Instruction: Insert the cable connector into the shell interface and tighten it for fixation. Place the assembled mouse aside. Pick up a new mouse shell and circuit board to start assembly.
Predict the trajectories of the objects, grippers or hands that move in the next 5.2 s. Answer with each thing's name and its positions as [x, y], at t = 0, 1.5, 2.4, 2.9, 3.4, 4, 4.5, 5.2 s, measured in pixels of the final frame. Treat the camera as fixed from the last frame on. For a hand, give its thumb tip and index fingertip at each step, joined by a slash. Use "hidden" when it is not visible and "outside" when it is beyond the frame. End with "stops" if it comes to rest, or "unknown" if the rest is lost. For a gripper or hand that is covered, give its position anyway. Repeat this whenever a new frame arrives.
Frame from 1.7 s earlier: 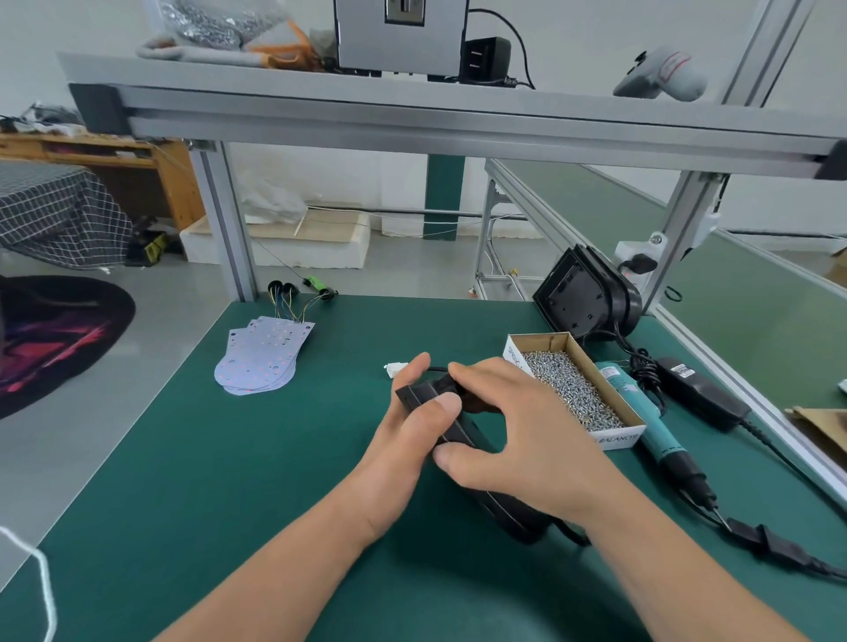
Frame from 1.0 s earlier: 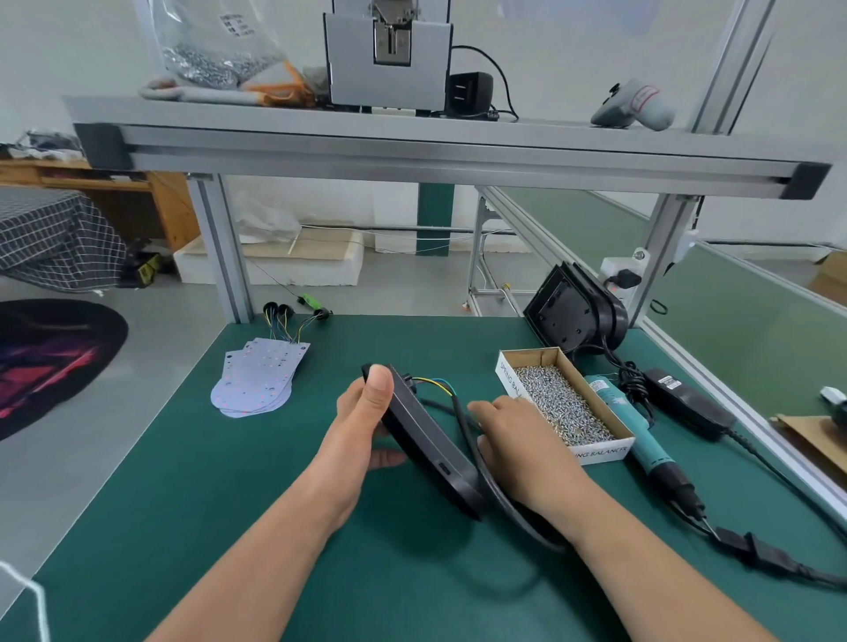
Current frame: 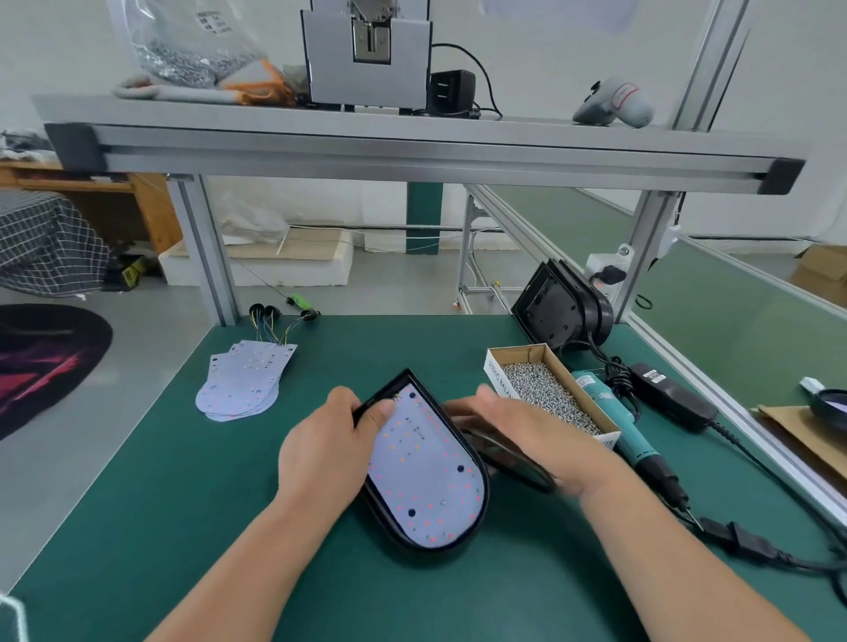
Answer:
black shell with fitted circuit board and cable: [423, 463] [719, 327] outside outside outside hidden hidden hidden
black plastic mouse shell: [548, 307] [548, 307] [548, 307] [548, 307] [548, 307] [548, 307] [544, 306] [517, 303]
left hand: [383, 395]/[351, 426] [389, 400]/[388, 417] [398, 402]/[402, 420] [395, 399]/[399, 418] [395, 400]/[390, 428] stops
right hand: [466, 395]/[440, 411] [755, 367]/[770, 344] outside outside [695, 370]/[682, 369] [577, 323]/[567, 329] [577, 335]/[573, 345] [542, 325]/[534, 328]

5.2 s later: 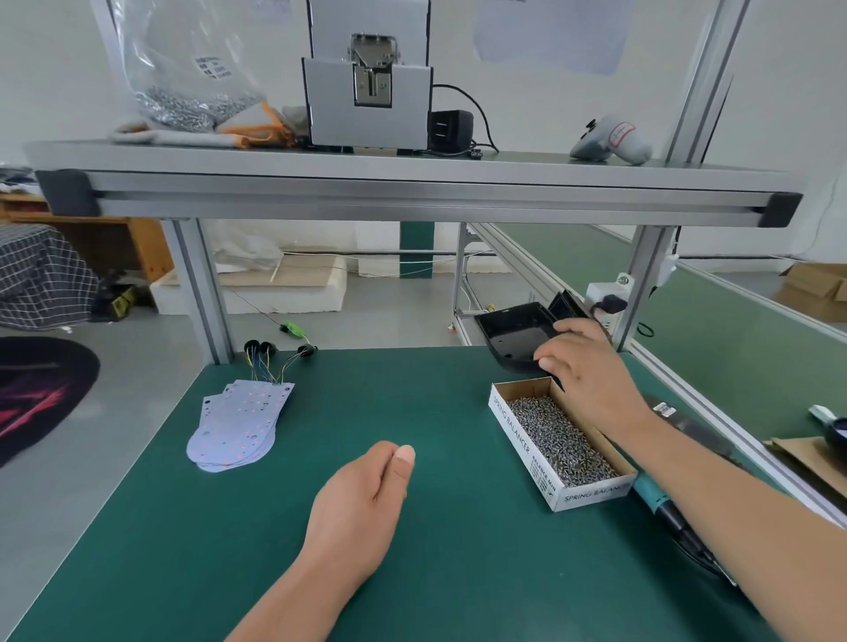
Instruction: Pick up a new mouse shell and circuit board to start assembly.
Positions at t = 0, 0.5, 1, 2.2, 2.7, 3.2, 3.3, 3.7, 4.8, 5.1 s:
black plastic mouse shell: [520, 335] [441, 471] [458, 525] [480, 552] stops
white circuit board with cable: [247, 418] [247, 418] [247, 418] [276, 431] [347, 435] [400, 459] [405, 483] [397, 486] [397, 494] [385, 477]
left hand: [399, 451]/[394, 477] [377, 440]/[387, 447] [396, 479]/[406, 437] [358, 450]/[381, 450] [350, 444]/[330, 416] [374, 436]/[385, 423] [380, 439]/[388, 449] [382, 427]/[360, 476] [389, 440]/[375, 472] [371, 428]/[359, 461]
right hand: [548, 359]/[540, 362] [457, 531]/[462, 533] [450, 620]/[478, 621] [298, 377]/[321, 386] [374, 392]/[366, 370] [447, 330]/[440, 355] [443, 326]/[436, 353] [464, 391]/[471, 396] [429, 391]/[431, 399] [476, 379]/[472, 369]

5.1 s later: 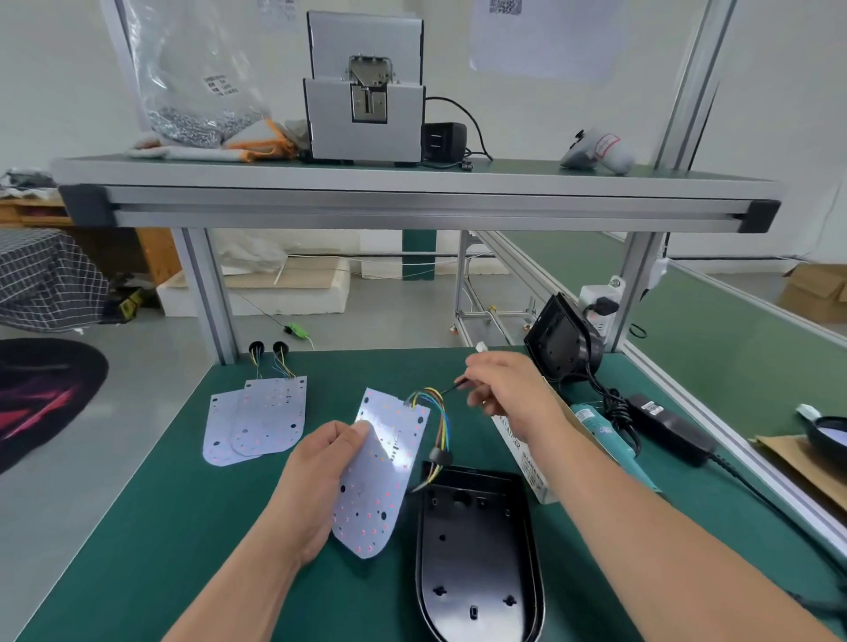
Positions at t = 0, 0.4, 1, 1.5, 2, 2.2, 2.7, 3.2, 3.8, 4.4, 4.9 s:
black plastic mouse shell: [476, 553] [476, 553] [476, 553] [476, 553] [475, 558] [474, 547] [477, 543] [470, 543] [464, 513] [459, 515] [490, 483]
white circuit board with cable: [380, 470] [355, 454] [389, 465] [412, 482] [424, 486] [421, 481] [428, 483] [440, 493] [428, 479] [444, 463] [490, 427]
left hand: [367, 424]/[356, 455] [341, 411]/[341, 441] [377, 435]/[389, 443] [392, 446]/[415, 452] [409, 449]/[434, 455] [401, 442]/[426, 443] [407, 441]/[429, 439] [422, 447]/[441, 420] [399, 434]/[421, 438] [366, 417]/[435, 436] [419, 450]/[404, 489]
right hand: [469, 378]/[466, 369] [521, 378]/[513, 377] [516, 393]/[507, 395] [501, 446]/[500, 451] [483, 452]/[486, 438] [486, 446]/[483, 427] [475, 455]/[469, 439] [467, 456]/[463, 437] [478, 452]/[478, 417] [472, 460]/[458, 467] [507, 432]/[491, 432]

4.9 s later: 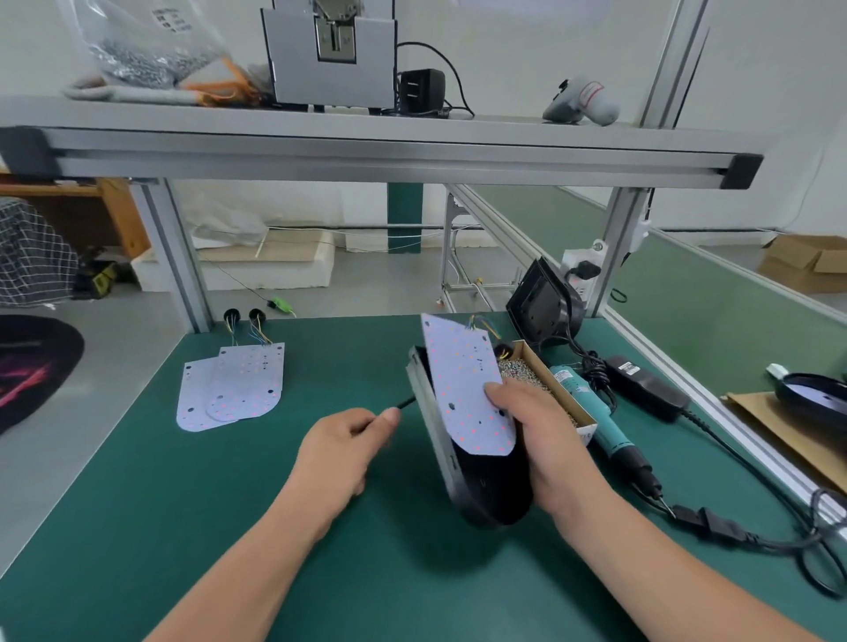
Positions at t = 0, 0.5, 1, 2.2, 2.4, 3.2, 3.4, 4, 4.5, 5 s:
black plastic mouse shell: [470, 443] [454, 453] [459, 450] [468, 444] [455, 448] [435, 448] [418, 450] [382, 439] stops
white circuit board with cable: [467, 387] [451, 395] [471, 399] [477, 395] [466, 403] [460, 414] [450, 426] [446, 449] [425, 436] [469, 461]
left hand: [396, 410]/[382, 448] [327, 378]/[314, 411] [407, 435]/[381, 467] [389, 432]/[370, 438] [371, 428]/[372, 423] [372, 414]/[358, 407] [370, 411]/[342, 409] [324, 399]/[322, 395] [328, 388]/[310, 390] [333, 386]/[310, 397]
right hand: [484, 391]/[469, 391] [466, 402]/[452, 401] [493, 390]/[474, 386] [496, 387]/[490, 381] [487, 393]/[483, 394] [479, 404]/[478, 410] [472, 413]/[476, 422] [480, 439]/[440, 406] [383, 474]/[414, 356] [407, 402]/[416, 359]

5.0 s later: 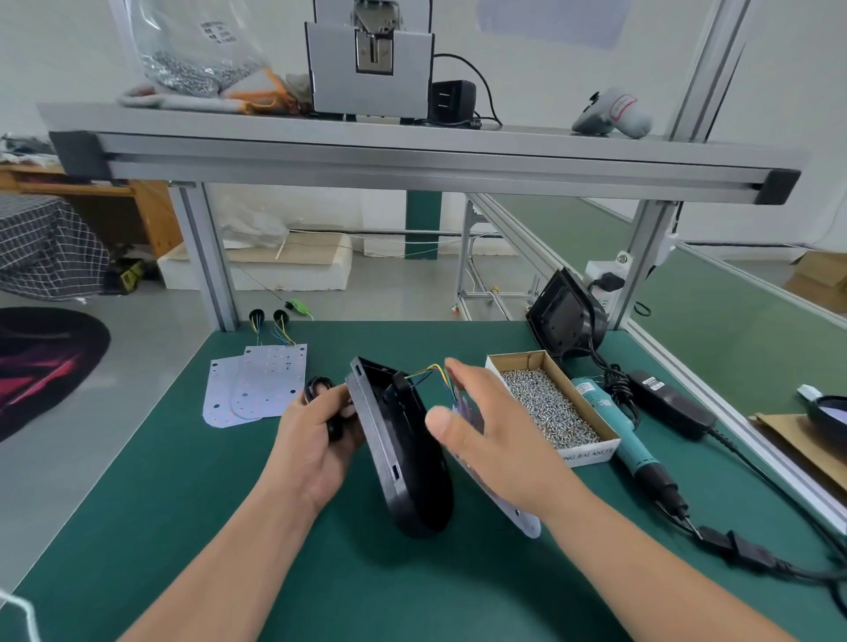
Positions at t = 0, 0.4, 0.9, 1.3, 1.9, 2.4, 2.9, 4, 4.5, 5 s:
black plastic mouse shell: [402, 443] [403, 438] [425, 454] [425, 454] [419, 453] [419, 449] [423, 449] [429, 449] [413, 445] [418, 447]
white circuit board with cable: [492, 470] [469, 492] [476, 486] [481, 482] [474, 490] [476, 489] [471, 481] [481, 475] [467, 475] [466, 466]
left hand: [356, 389]/[335, 399] [357, 390]/[349, 395] [392, 397]/[402, 384] [389, 400]/[399, 391] [392, 399]/[389, 376] [388, 398]/[388, 369] [398, 398]/[394, 371] [388, 386]/[402, 385] [375, 385]/[389, 384] [371, 379]/[402, 386]
right hand: [433, 408]/[440, 366] [394, 402]/[406, 383] [412, 394]/[415, 375] [420, 391]/[416, 370] [413, 398]/[405, 394] [416, 389]/[418, 374] [411, 397]/[417, 392] [430, 395]/[433, 411] [423, 404]/[410, 370] [452, 392]/[474, 418]

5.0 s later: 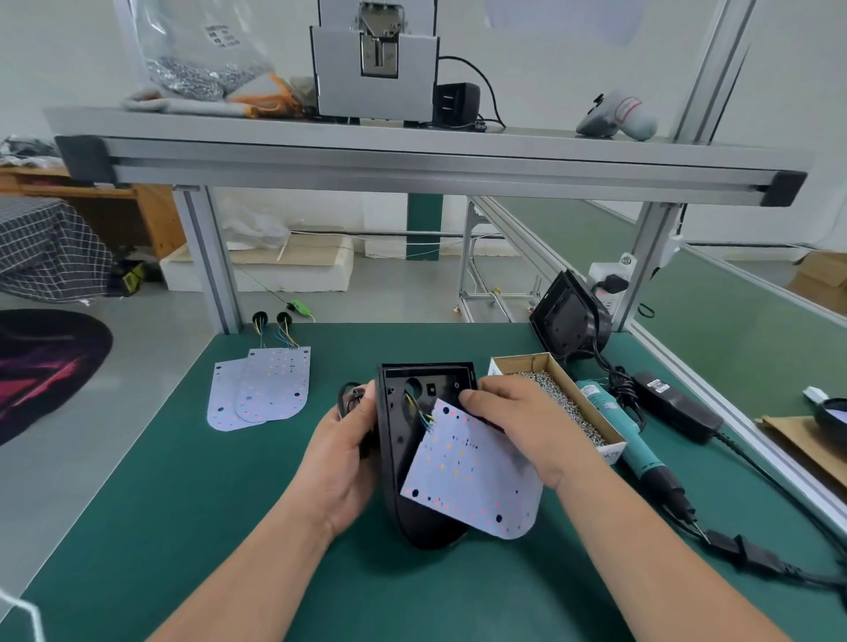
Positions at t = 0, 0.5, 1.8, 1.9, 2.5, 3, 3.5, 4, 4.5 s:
black plastic mouse shell: [423, 450] [421, 451] [461, 421] [457, 430] [432, 438] [442, 425] [440, 424] [438, 426] [445, 427]
white circuit board with cable: [472, 470] [464, 478] [496, 454] [492, 460] [466, 479] [475, 438] [447, 428] [443, 439] [451, 433]
left hand: [376, 382]/[407, 389] [407, 417]/[397, 417] [417, 451]/[415, 431] [419, 457]/[432, 433] [387, 402]/[401, 387] [404, 405]/[409, 385] [419, 428]/[397, 394] [410, 434]/[399, 391] [432, 451]/[412, 393]
right hand: [458, 395]/[479, 421] [463, 398]/[473, 424] [502, 381]/[503, 401] [494, 384]/[496, 405] [473, 421]/[489, 426] [497, 411]/[505, 410] [478, 407]/[483, 411] [468, 415]/[471, 408] [470, 404]/[492, 415]

